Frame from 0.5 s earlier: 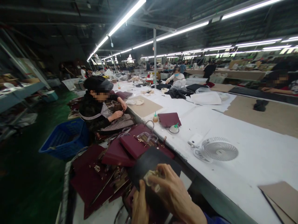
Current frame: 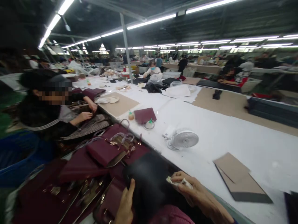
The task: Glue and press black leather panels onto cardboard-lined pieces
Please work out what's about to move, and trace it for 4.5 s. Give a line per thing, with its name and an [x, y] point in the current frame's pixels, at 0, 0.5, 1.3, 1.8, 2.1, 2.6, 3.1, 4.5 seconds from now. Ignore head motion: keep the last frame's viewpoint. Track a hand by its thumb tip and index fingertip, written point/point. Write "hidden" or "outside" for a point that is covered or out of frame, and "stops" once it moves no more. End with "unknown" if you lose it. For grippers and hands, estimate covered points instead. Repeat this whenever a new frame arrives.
black leather panel: [170, 180] [213, 181] [203, 170] stops
crumpled off-white rag: [178, 182] [242, 180] [216, 169] [210, 163] [201, 154] [204, 156] [201, 156] [209, 155]
right hand: [178, 183]/[171, 183] [237, 172]/[230, 171] [218, 171]/[213, 166] [215, 167]/[207, 161] [207, 160]/[201, 155] [208, 162]/[202, 157] [202, 158]/[198, 155] [211, 159]/[205, 155]

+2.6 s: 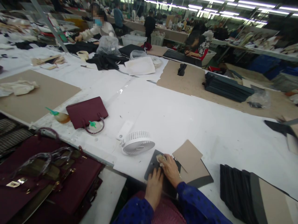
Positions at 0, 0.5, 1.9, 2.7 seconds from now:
crumpled off-white rag: [161, 159] [159, 159] [166, 156] [162, 162]
left hand: [161, 182]/[163, 173] [162, 183]/[164, 173] [161, 185]/[164, 177] [167, 194]/[166, 183]
right hand: [165, 166]/[159, 161] [159, 162]/[155, 159] [168, 161]/[163, 156] [162, 170]/[156, 166]

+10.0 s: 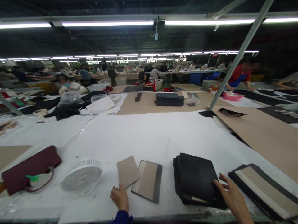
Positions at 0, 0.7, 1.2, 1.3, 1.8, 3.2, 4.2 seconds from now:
black leather panel: [199, 177] [198, 177] [188, 185] [194, 187] [202, 173] [216, 176] [216, 176]
tan cardboard sheet: [128, 172] [130, 160] stops
black leather panel with cardboard lining: [148, 180] [150, 178] [152, 177] [151, 177] [153, 179] [188, 156] [208, 151]
left hand: [126, 184]/[122, 183] [138, 184]/[130, 181] [139, 186]/[135, 183] [139, 186]/[135, 182] [143, 183]/[142, 183] [162, 156]/[160, 153] [180, 154]/[177, 152]
right hand: [216, 178]/[218, 174] [222, 179]/[222, 174] [212, 193]/[208, 185] [211, 199]/[208, 193] [219, 172]/[221, 166] [197, 161]/[190, 162] [214, 162]/[210, 163]

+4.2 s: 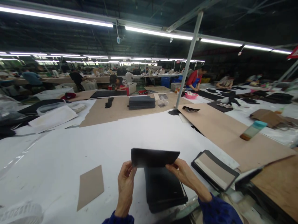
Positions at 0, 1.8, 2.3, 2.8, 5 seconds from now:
black leather panel with cardboard lining: [155, 158] hidden hidden [152, 167] [169, 178]
right hand: [166, 165]/[164, 165] [173, 144]/[170, 141] [167, 147]/[166, 141] [188, 147]/[176, 150] [189, 171]/[184, 165]

